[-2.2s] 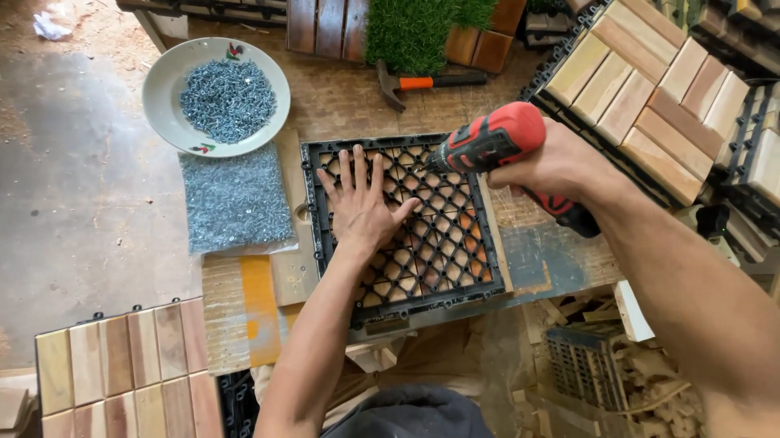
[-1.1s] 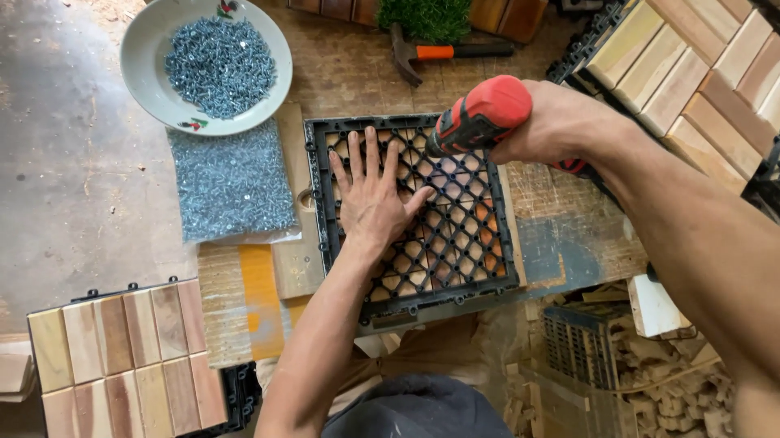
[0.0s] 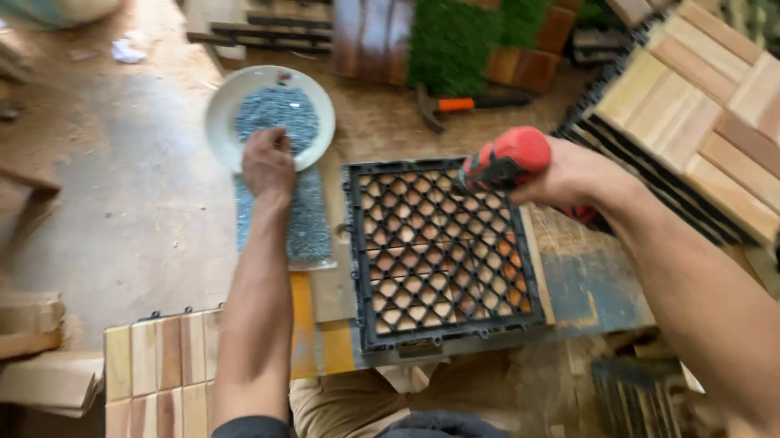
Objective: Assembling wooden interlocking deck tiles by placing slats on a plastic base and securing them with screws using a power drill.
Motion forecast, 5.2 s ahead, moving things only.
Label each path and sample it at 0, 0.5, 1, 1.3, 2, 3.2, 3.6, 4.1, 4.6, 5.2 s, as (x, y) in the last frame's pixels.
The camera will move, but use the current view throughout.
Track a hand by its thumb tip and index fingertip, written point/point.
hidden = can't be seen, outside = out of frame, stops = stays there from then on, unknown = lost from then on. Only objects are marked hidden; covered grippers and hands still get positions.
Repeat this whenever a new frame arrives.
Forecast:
red and black cordless drill: (506, 163) (506, 164) (506, 169) (543, 177) (527, 303) (498, 250) (468, 233) (461, 258) (540, 321) (542, 363)
left hand: (283, 137)/(283, 133) (287, 142)/(293, 145) (296, 134)/(299, 131) (346, 183)/(349, 174) (402, 230)/(416, 233) (395, 239)/(395, 235) (390, 239)/(394, 231) (392, 236)/(392, 222) (397, 251)/(409, 252) (415, 262)/(431, 263)
right hand: (507, 199)/(500, 187) (508, 204)/(486, 188) (493, 209)/(498, 202) (534, 222)/(526, 204) (498, 338)/(505, 280) (494, 285)/(474, 253) (485, 273)/(443, 234) (489, 285)/(440, 243) (506, 348)/(517, 282) (525, 381)/(530, 323)

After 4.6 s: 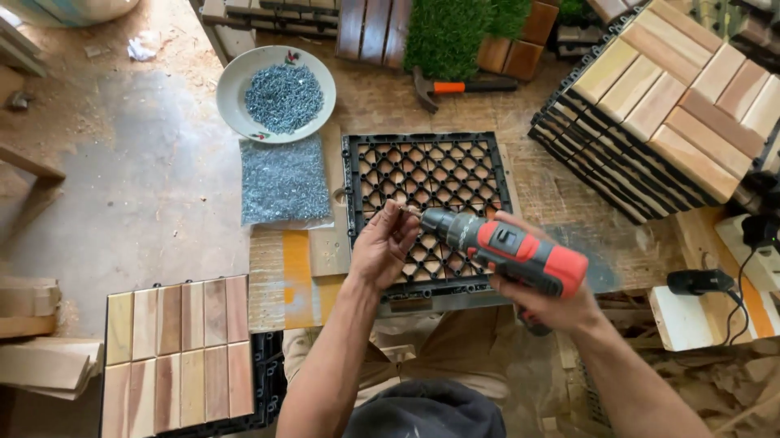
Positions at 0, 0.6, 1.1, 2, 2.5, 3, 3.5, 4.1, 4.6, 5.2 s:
red and black cordless drill: (518, 253) (521, 293) (535, 249) (481, 231) (482, 235) (564, 221) (589, 239) (568, 262) (556, 255) (555, 266)
left hand: (390, 205)/(401, 206) (407, 218)/(421, 220) (437, 251)/(397, 192) (435, 260)/(396, 200) (341, 157)/(350, 166) (286, 117)/(287, 114) (349, 108)/(349, 109) (450, 196)/(445, 191) (443, 197)/(444, 204) (456, 202)/(458, 210)
right hand: (488, 281)/(497, 217) (505, 311)/(509, 256) (526, 280)/(507, 234) (498, 256)/(456, 215) (503, 245)/(453, 215) (541, 255)/(547, 201) (551, 253)/(560, 245) (535, 280)/(538, 280) (519, 275)/(524, 261) (528, 285)/(542, 234)

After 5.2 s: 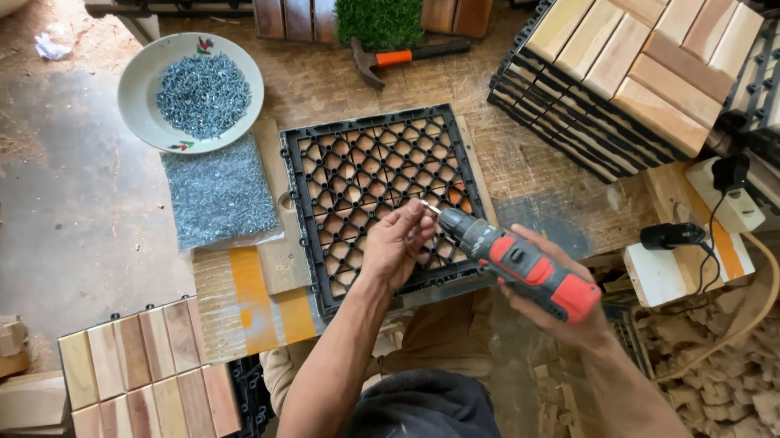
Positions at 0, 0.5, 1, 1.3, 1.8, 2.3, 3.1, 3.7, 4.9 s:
red and black cordless drill: (526, 268) (541, 279) (562, 227) (541, 191) (508, 164) (490, 177) (499, 272) (506, 278) (476, 196)
left hand: (417, 201)/(421, 209) (417, 215)/(424, 222) (394, 229)/(405, 191) (390, 203)/(394, 184) (384, 219)/(382, 180) (379, 213)/(379, 177) (379, 206)/(393, 188) (390, 220)/(406, 200) (411, 237)/(360, 188)
right hand: (500, 288)/(509, 235) (521, 303)/(526, 241) (553, 265)/(541, 197) (530, 227)/(518, 210) (512, 201)/(507, 183) (505, 210)/(472, 167) (464, 300)/(461, 283) (491, 303)/(490, 248) (479, 232)/(451, 185)

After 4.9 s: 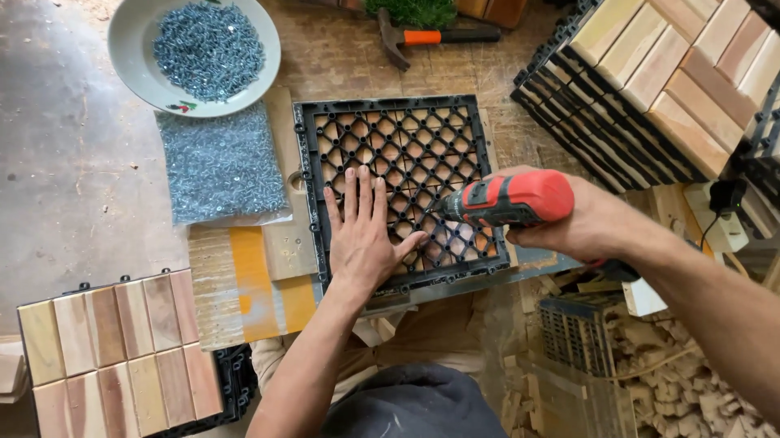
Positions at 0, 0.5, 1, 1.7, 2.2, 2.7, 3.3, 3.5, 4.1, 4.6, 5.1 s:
red and black cordless drill: (512, 201) (487, 206) (491, 205) (548, 255) (559, 252) (552, 244) (542, 235) (542, 238) (572, 164) (521, 105) (577, 149)
left hand: (428, 233)/(379, 176) (424, 233)/(379, 180) (216, 100)/(200, 84) (205, 63)/(202, 65) (185, 49)/(188, 61) (240, 70)/(250, 89) (404, 158)/(415, 166) (409, 160)/(419, 167) (377, 157)/(385, 133) (380, 143)/(386, 139) (415, 162)/(414, 156)
right hand: (513, 239)/(484, 186) (516, 225)/(456, 185) (519, 231)/(462, 186) (508, 292)/(520, 260) (520, 275)/(527, 262) (506, 269)/(514, 264) (503, 264)/(515, 237) (499, 266)/(514, 222) (549, 211)/(544, 187) (516, 155)/(512, 138) (568, 198)/(567, 183)

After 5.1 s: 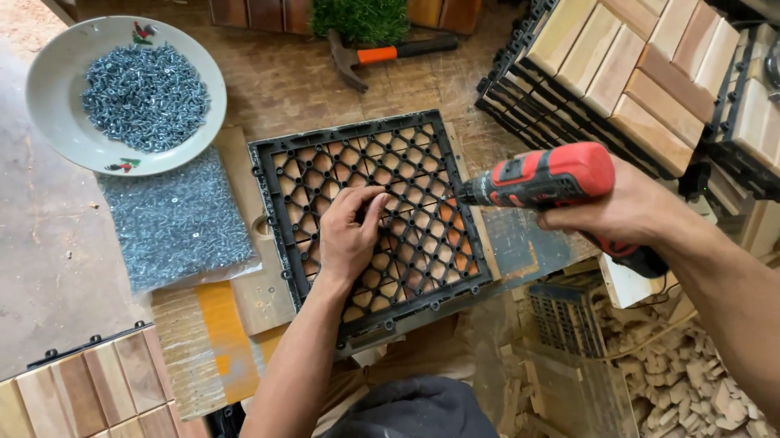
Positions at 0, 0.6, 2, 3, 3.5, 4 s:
red and black cordless drill: (546, 178) (510, 210) (512, 232) (500, 206) (526, 212) (526, 212)
left hand: (385, 198)/(383, 191) (327, 227)/(325, 216) (377, 232)/(373, 229) (203, 160)/(165, 128) (360, 352)/(303, 293) (357, 349)/(336, 305)
right hand: (543, 225)/(540, 209) (507, 250)/(469, 206) (509, 272)/(485, 219) (515, 204)/(497, 187) (544, 230)/(500, 182) (443, 312)/(430, 267)

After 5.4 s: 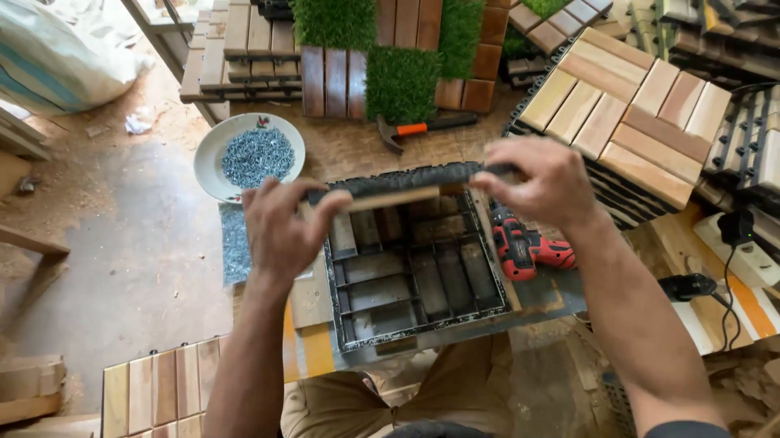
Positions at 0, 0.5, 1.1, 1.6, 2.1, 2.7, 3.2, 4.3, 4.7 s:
wooden deck tile with black plastic grid base: (402, 192) (397, 122) (399, 115) (390, 199) (383, 191) (393, 184) (402, 192) (384, 203) (377, 209)
left hand: (352, 198)/(327, 190) (343, 131)/(321, 138) (366, 147)/(327, 148) (330, 218)/(319, 232) (321, 211)/(316, 227) (281, 219)/(305, 220) (287, 227)/(331, 217) (259, 199)/(310, 223) (296, 242)/(300, 218)
right hand: (474, 179)/(486, 166) (458, 135)/(461, 122) (470, 152)/(478, 118) (460, 219)/(463, 206) (463, 219)/(466, 201) (479, 207)/(479, 189) (476, 208)/(469, 199) (478, 220)/(469, 212) (465, 242)/(457, 224)

